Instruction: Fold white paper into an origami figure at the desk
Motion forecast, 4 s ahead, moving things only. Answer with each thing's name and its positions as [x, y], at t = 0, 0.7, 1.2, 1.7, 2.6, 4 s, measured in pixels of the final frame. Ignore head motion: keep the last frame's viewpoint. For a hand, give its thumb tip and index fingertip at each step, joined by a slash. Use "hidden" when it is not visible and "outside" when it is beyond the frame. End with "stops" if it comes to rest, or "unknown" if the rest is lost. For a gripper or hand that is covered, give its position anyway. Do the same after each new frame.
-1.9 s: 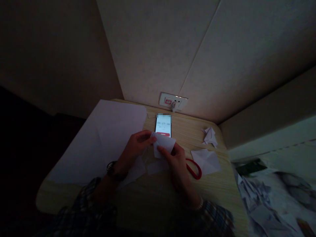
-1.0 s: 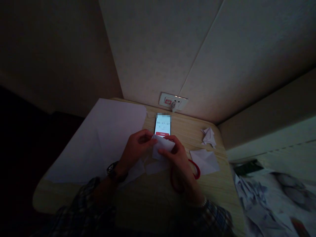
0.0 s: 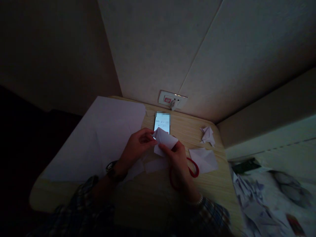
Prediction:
left hand: [159, 142]/[154, 134] [158, 138]/[153, 132] [157, 135]/[150, 135] [156, 134]/[150, 136] [164, 140]/[159, 138] [161, 141]/[158, 141]
right hand: [159, 144]/[161, 139] [157, 146]/[159, 141] [156, 147]/[159, 142] [156, 147]/[158, 142] [164, 143]/[163, 141] [162, 142]/[164, 147]

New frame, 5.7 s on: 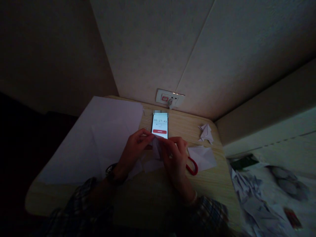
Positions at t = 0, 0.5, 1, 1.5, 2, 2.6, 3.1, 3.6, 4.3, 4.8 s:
left hand: [159, 135]/[152, 139] [158, 134]/[151, 139] [154, 135]/[150, 137] [160, 138]/[155, 137] [161, 144]/[157, 136] [162, 147]/[160, 136] [162, 142]/[159, 143] [159, 142]/[152, 142] [157, 137]/[159, 139] [160, 141]/[158, 141]
right hand: [163, 144]/[156, 139] [162, 145]/[155, 141] [162, 142]/[154, 143] [154, 145]/[159, 138] [158, 141]/[165, 143] [163, 138]/[165, 143] [162, 139]/[166, 146] [163, 139]/[162, 144] stops

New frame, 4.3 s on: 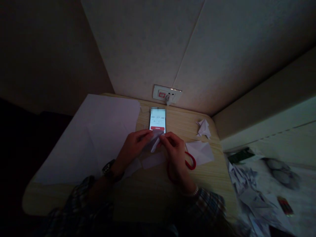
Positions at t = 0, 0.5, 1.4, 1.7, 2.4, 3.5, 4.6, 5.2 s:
white folded origami paper: [154, 140] [153, 142] [151, 146] [150, 148] [153, 150] [152, 150] [155, 144] [162, 127]
left hand: [155, 133]/[157, 135] [157, 138]/[156, 138] [156, 142]/[149, 143] [155, 142]/[148, 143] [158, 145]/[150, 146] [159, 144]/[150, 146] [163, 144]/[158, 145] [158, 123]/[153, 126]
right hand: [159, 135]/[159, 142] [158, 136]/[160, 141] [155, 138]/[160, 144] [155, 139]/[159, 144] [156, 142]/[160, 145] [155, 138]/[160, 143] [157, 138]/[160, 145] [162, 131]/[167, 126]

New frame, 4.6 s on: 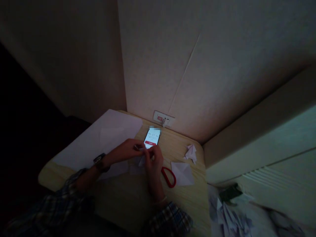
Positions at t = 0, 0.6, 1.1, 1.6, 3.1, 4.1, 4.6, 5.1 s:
white folded origami paper: [143, 153] [152, 141] [152, 136] [154, 137] [147, 138] stops
left hand: [148, 154]/[145, 154] [150, 137]/[146, 139] [149, 138]/[145, 140] [150, 141]/[145, 142] [147, 140]/[140, 140] [147, 140]/[145, 139] [147, 140]/[145, 140] [146, 138]/[144, 138]
right hand: [146, 149]/[147, 156] [152, 144]/[157, 142] [153, 137]/[162, 132] [148, 139]/[150, 140] [147, 142]/[149, 149] [148, 143]/[149, 148] [145, 141]/[148, 149] [141, 143]/[145, 149]

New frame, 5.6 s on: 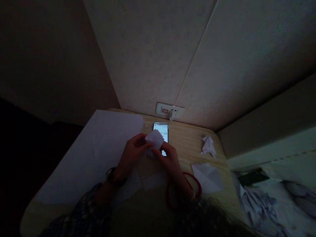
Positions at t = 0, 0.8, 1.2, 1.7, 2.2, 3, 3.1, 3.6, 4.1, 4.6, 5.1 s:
white folded origami paper: [155, 140] [153, 141] [153, 141] [151, 142] [148, 140] [142, 133] [142, 133] [144, 135] [144, 135] [155, 144] [145, 134]
left hand: [157, 144]/[151, 139] [151, 139]/[145, 143] [150, 138]/[145, 143] [156, 144]/[150, 141] [152, 140]/[149, 137] [142, 133]/[138, 130] [143, 133]/[139, 129] [144, 134]/[141, 131] [144, 134]/[140, 130] [157, 146]/[151, 139] [144, 134]/[137, 131]
right hand: [153, 147]/[158, 154] [153, 148]/[159, 155] [153, 149]/[159, 155] [151, 151]/[157, 156] [157, 146]/[161, 153] [179, 140]/[170, 149] [177, 142]/[170, 153] [163, 147]/[161, 160] [166, 146]/[158, 156] [160, 147]/[164, 137] [161, 147]/[161, 151]

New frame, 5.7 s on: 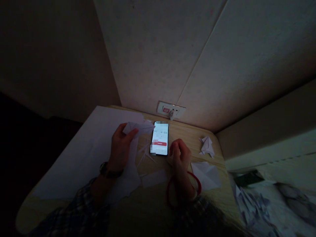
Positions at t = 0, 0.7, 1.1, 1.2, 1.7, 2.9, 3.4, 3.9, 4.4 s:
white folded origami paper: [140, 128] [152, 145] [153, 143] [153, 143] [155, 156] [150, 176] [172, 119] [182, 108] [176, 102]
left hand: [140, 128]/[134, 126] [156, 145]/[151, 141] [157, 145]/[154, 139] [156, 143]/[154, 140] [161, 153]/[157, 151] [158, 177]/[149, 170] [189, 115]/[173, 114] [192, 106]/[184, 102] [184, 110]/[177, 100]
right hand: [174, 141]/[171, 151] [156, 150]/[156, 155] [157, 150]/[157, 156] [157, 150]/[157, 156] [161, 149]/[160, 156] [154, 174]/[159, 182] [179, 119]/[180, 137] [193, 102]/[188, 121] [174, 118]/[180, 132]

